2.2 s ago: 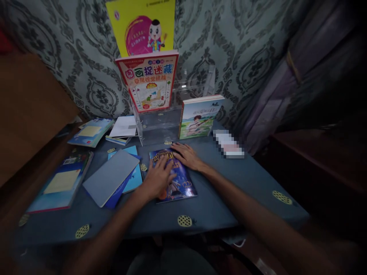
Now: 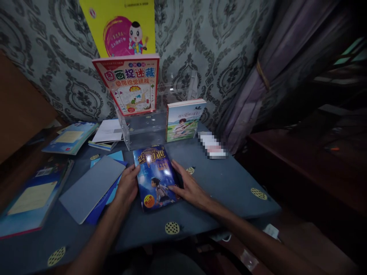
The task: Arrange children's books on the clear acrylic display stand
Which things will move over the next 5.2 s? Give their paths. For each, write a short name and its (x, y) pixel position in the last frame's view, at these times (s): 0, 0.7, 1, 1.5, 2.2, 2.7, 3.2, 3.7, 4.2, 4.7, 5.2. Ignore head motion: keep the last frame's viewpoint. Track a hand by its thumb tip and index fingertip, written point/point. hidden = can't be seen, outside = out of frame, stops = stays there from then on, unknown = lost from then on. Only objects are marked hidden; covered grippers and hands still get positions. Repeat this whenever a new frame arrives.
dark blue storybook with gold title: (156, 178) (155, 155) (155, 156) (155, 153) (186, 100) (189, 109) (189, 111) (192, 113) (190, 124) (160, 158) (155, 129)
left hand: (143, 164)/(145, 163) (132, 142)/(140, 143) (134, 145)/(141, 145) (146, 157)/(147, 152) (174, 109)/(173, 107) (180, 116)/(178, 116) (180, 115)/(177, 117) (177, 120)/(175, 125) (173, 135)/(172, 139) (155, 163)/(151, 159) unknown
right hand: (168, 186)/(172, 159) (170, 161)/(166, 158) (170, 161)/(165, 159) (170, 160)/(168, 159) (200, 110)/(195, 105) (200, 117)/(197, 112) (199, 118)/(197, 112) (199, 118)/(198, 116) (192, 129)/(192, 127) (167, 156)/(174, 157) (165, 137)/(166, 135)

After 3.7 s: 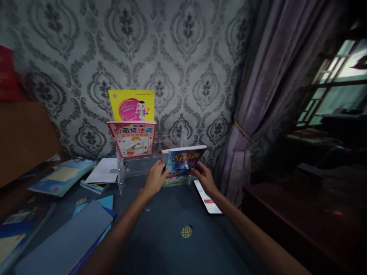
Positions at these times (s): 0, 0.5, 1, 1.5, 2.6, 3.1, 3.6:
dark blue storybook with gold title: (183, 162) (182, 174) (151, 209) (148, 175) (176, 130) (173, 137) (176, 147)
left hand: (170, 168)/(168, 172) (165, 184)/(165, 187) (144, 216)/(141, 209) unknown
right hand: (189, 168)/(189, 166) (184, 179)/(184, 176) (158, 208)/(166, 210) (157, 187)/(159, 184) (179, 134)/(179, 133) (178, 140)/(176, 139) (183, 144)/(181, 142)

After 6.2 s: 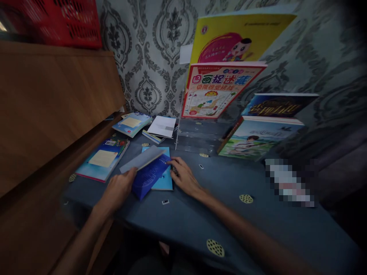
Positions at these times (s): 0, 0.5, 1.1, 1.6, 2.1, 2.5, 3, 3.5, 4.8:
plain grey notebook: (141, 160) (145, 162) (144, 161) (151, 171) (150, 174) (159, 167) (179, 154) (207, 176) (211, 189)
royal blue booklet: (150, 175) (154, 173) (150, 170) (154, 189) (149, 187) (146, 185) stops
left hand: (132, 175)/(136, 171) (147, 190)/(147, 175) (137, 182)/(143, 177) unknown
right hand: (171, 169)/(165, 162) (172, 167)/(167, 160) (174, 174)/(170, 172) (165, 184)/(162, 173) (158, 209)/(157, 178) (168, 184)/(160, 174) (197, 155)/(198, 164) (222, 153)/(222, 158) (225, 176)/(218, 165)

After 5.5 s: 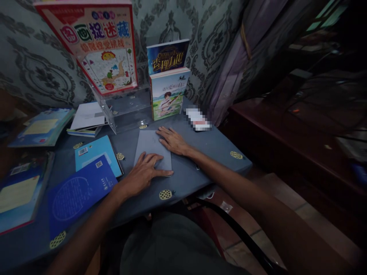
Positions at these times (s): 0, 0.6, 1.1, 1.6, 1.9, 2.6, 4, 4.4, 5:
plain grey notebook: (153, 152) (153, 152) (153, 152) (153, 152) (153, 152) (155, 153) (156, 149) (157, 133) (169, 87)
left hand: (145, 173)/(173, 173) (140, 180)/(159, 175) (162, 175)/(163, 166) (161, 170)/(163, 166) (159, 174)/(163, 166) (141, 155)/(143, 149) (145, 147)/(146, 143) (149, 138)/(151, 134) (157, 94)/(156, 91)
right hand: (159, 140)/(155, 132) (159, 140)/(155, 133) (161, 137)/(156, 131) (161, 138)/(156, 132) (158, 143)/(153, 138) (156, 145)/(156, 134) (171, 150)/(164, 137) (173, 133)/(175, 133) (180, 91)/(178, 89)

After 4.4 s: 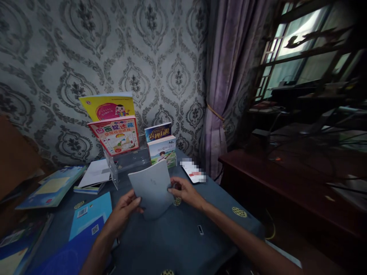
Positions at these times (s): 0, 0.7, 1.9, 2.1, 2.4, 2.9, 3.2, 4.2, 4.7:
plain grey notebook: (153, 189) (162, 149) (162, 153) (163, 154) stops
left hand: (144, 197)/(148, 191) (152, 156)/(152, 154) (152, 162)/(153, 164) (151, 161)/(152, 163) (152, 161)/(151, 162) (151, 151)/(148, 151) (151, 149)/(147, 150) (154, 150)/(147, 147) (154, 149)/(147, 148)
right hand: (167, 190)/(169, 189) (171, 152)/(169, 150) (175, 156)/(175, 155) (176, 156)/(176, 157) (177, 157)/(176, 157) (174, 145)/(172, 144) (175, 146)/(174, 153) (174, 143)/(170, 143) (174, 138)/(171, 141)

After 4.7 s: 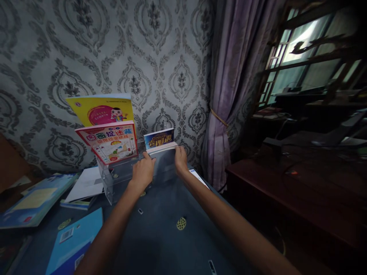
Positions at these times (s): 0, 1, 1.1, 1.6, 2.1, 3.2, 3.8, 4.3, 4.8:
royal blue booklet: (73, 262) (73, 262) (73, 262) (73, 262) outside outside (66, 263) (52, 274) (58, 254)
left hand: (154, 159)/(146, 156) (160, 234)/(160, 222) unknown
right hand: (177, 146)/(173, 148) (169, 174)/(167, 170) (138, 216)/(135, 217) outside/(77, 267) outside/(75, 265) outside/(77, 269) outside/(88, 249) outside/(85, 253) (90, 262)/(94, 240)

